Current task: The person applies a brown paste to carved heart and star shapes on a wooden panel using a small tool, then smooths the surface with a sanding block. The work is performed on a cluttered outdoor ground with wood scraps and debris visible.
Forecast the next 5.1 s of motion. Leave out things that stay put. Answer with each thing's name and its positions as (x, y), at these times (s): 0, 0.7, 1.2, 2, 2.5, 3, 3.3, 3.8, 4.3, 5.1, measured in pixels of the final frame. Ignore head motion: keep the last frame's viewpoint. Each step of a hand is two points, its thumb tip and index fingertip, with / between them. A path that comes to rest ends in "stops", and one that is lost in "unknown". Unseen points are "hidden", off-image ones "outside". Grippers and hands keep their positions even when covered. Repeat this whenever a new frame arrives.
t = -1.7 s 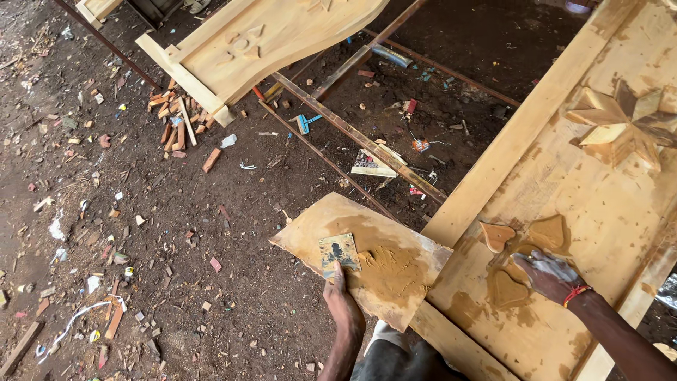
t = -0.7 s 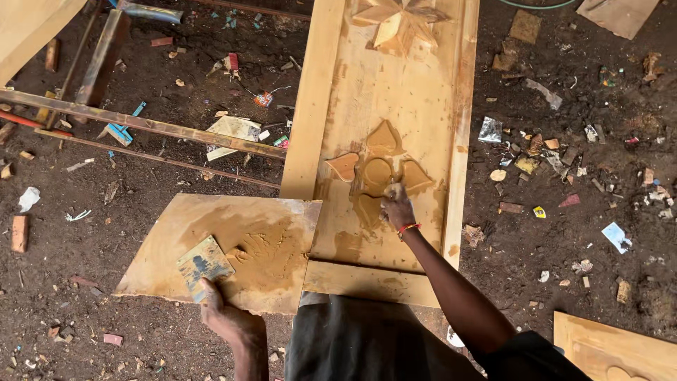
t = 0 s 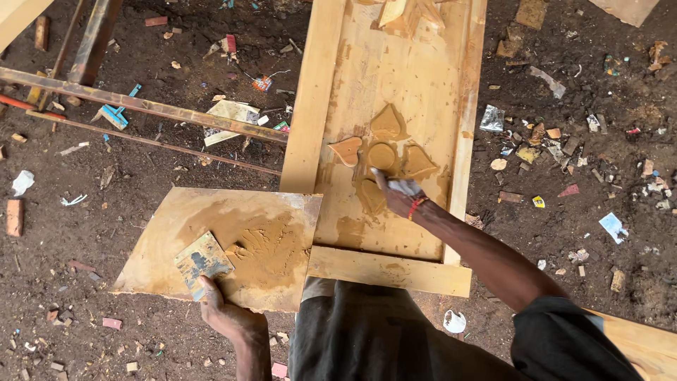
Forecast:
thin plywood palette with brown paste: (225, 247) (225, 262) (229, 259) (233, 258) (258, 226) (254, 229) (233, 252) (230, 253) (228, 253) (232, 250)
square metal putty scraper: (204, 264) (201, 282) (205, 278) (211, 275) (239, 235) (242, 233) (218, 262) (213, 264) stops
left hand: (200, 277)/(225, 269) (201, 299)/(226, 289) (202, 294)/(230, 285) (209, 289)/(234, 279) (237, 255)/(257, 256) (238, 254)/(259, 251) (216, 280)/(235, 273) (212, 283)/(231, 278) (209, 282)/(226, 276) (205, 279)/(221, 266)
right hand: (394, 194)/(381, 168) (371, 169)/(375, 154) (378, 165)/(377, 157) (379, 171)/(367, 157) (327, 239)/(300, 230) (338, 216)/(336, 214) (368, 166)/(365, 155) (377, 183)/(368, 173) (377, 179)/(361, 161) (379, 169)/(380, 159)

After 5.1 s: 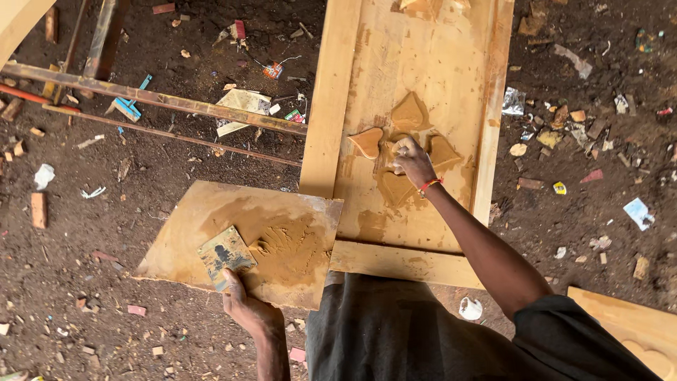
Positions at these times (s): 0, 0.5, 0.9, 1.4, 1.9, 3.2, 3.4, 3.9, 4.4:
thin plywood palette with brown paste: (249, 243) (252, 240) (253, 236) (254, 240) (254, 235) (261, 224) (255, 227) (252, 226) (246, 236)
square metal putty scraper: (226, 256) (226, 252) (229, 247) (229, 251) (230, 248) (238, 234) (232, 239) (230, 239) (225, 250)
left hand: (223, 273)/(238, 259) (221, 268)/(252, 270) (225, 265)/(254, 264) (222, 269)/(245, 258) (225, 267)/(254, 270) (234, 251)/(263, 254) (228, 259)/(255, 260) (225, 258)/(248, 250) (223, 264)/(256, 268)
right hand: (394, 160)/(395, 150) (387, 152)/(388, 147) (386, 162)/(384, 153) (384, 159)/(383, 147) (378, 152)/(377, 136) (433, 174)/(432, 167) (454, 175)/(449, 159) (442, 169)/(432, 151) (417, 168)/(413, 155)

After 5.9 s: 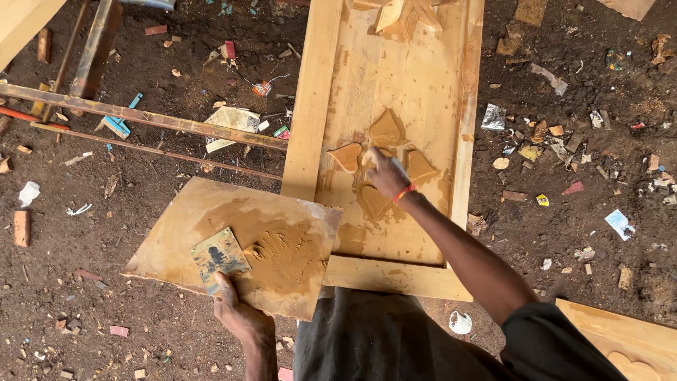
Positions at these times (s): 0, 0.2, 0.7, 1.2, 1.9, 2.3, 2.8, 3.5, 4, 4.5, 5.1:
thin plywood palette with brown paste: (239, 244) (244, 241) (222, 179) (238, 161) (280, 154) (300, 120) (338, 82) (343, 82) (346, 77) (342, 77) (331, 75)
square metal putty scraper: (220, 258) (225, 249) (201, 182) (224, 155) (262, 142) (282, 102) (318, 58) (322, 59) (325, 56) (321, 55) (313, 56)
left hand: (215, 278)/(234, 265) (218, 267)/(238, 257) (190, 204)/(212, 205) (206, 170)/(224, 174) (242, 154)/(262, 152) (266, 108)/(278, 111) (299, 59)/(313, 56) (306, 60)/(312, 59) (305, 57)/(313, 56) (303, 55)/(313, 54) (295, 58)/(315, 62)
right hand: (369, 173)/(367, 159) (357, 198)/(352, 191) (307, 204)/(302, 192) (266, 213)/(244, 184) (289, 207)/(277, 181) (367, 263)/(373, 258) (402, 223)/(417, 229) (411, 217)/(424, 218) (417, 216)/(423, 214) (414, 206)/(424, 196) (416, 204)/(420, 198)

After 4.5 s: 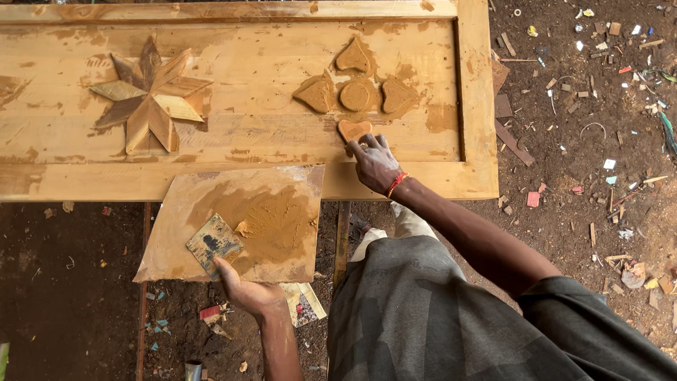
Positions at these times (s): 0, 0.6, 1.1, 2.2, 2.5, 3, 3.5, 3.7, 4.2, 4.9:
thin plywood palette with brown paste: (237, 225) (234, 236) (275, 200) (239, 223) (238, 224) (239, 227) (246, 221) (245, 221) (239, 234) (298, 329)
square metal putty scraper: (215, 246) (215, 254) (261, 210) (219, 238) (217, 240) (218, 242) (222, 235) (223, 237) (220, 252) (292, 356)
left hand: (213, 262)/(213, 255) (216, 271)/(220, 253) (258, 234)/(263, 219) (218, 258)/(218, 245) (216, 262)/(215, 249) (215, 264)/(215, 252) (221, 254)/(219, 244) (221, 256)/(219, 245) (219, 272)/(219, 259) (306, 375)/(308, 354)
right hand: (359, 160)/(350, 151) (357, 158)/(352, 155) (337, 213)/(305, 205) (395, 138)/(395, 126) (379, 138)/(380, 131) (374, 134)/(374, 129) (367, 155)/(364, 151) (386, 143)/(382, 133) (392, 156)/(378, 148) (378, 166)/(364, 167)

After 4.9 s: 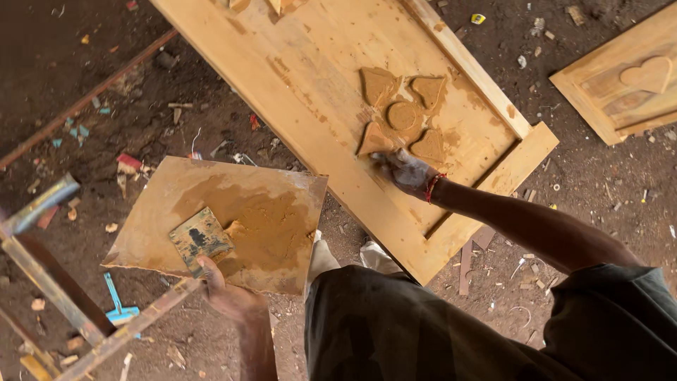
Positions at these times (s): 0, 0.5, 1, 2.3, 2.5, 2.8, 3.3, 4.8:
thin plywood palette with brown paste: (224, 225) (248, 276) (247, 267) (252, 232) (256, 225) (254, 228) (266, 218) (264, 229)
square metal putty scraper: (201, 240) (229, 296) (227, 286) (226, 249) (230, 240) (227, 243) (241, 231) (239, 242)
left hand: (201, 263)/(214, 250) (229, 315)/(250, 294) (231, 307)/(251, 288) (230, 268)/(259, 264) (227, 265)/(252, 251) (225, 264)/(248, 250) (272, 251)/(250, 240) (241, 267)/(271, 258)
right hand: (394, 164)/(384, 155) (375, 165)/(366, 151) (407, 168)/(391, 152) (387, 160)/(394, 143) (381, 167)/(381, 153) (388, 141)/(391, 128) (379, 163)/(382, 151) (388, 145)/(385, 140)

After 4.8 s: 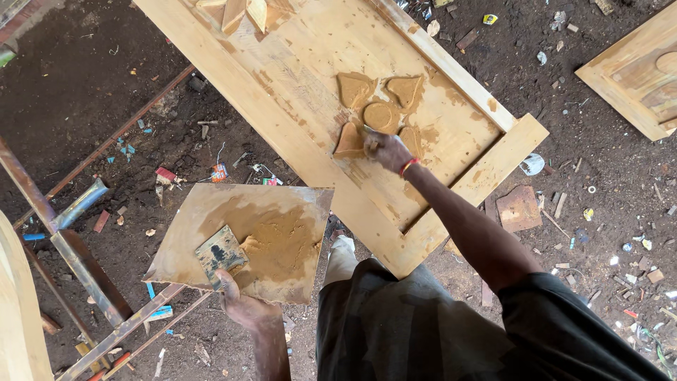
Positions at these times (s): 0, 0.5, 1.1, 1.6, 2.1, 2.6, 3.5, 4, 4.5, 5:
thin plywood palette with brown paste: (244, 241) (245, 236) (251, 231) (270, 232) (257, 240) (251, 250) (248, 256) stops
square metal putty scraper: (221, 254) (222, 250) (229, 244) (255, 240) (239, 250) (233, 263) (231, 269) stops
left hand: (221, 277)/(254, 267) (215, 272)/(252, 264) (238, 269)/(230, 256) (251, 264)/(265, 250) (237, 272)/(255, 261) (230, 286)/(245, 270) (228, 290)/(240, 273) (228, 289)/(241, 274) (227, 286)/(246, 276) (225, 290)/(250, 280)
right hand: (368, 152)/(366, 148) (365, 178)/(364, 174) (365, 174)/(349, 152) (331, 250)/(291, 232) (359, 199)/(352, 196) (383, 165)/(375, 157) (365, 166)/(357, 160) (364, 168)/(349, 152) (370, 151)/(354, 132) (369, 153)/(346, 134)

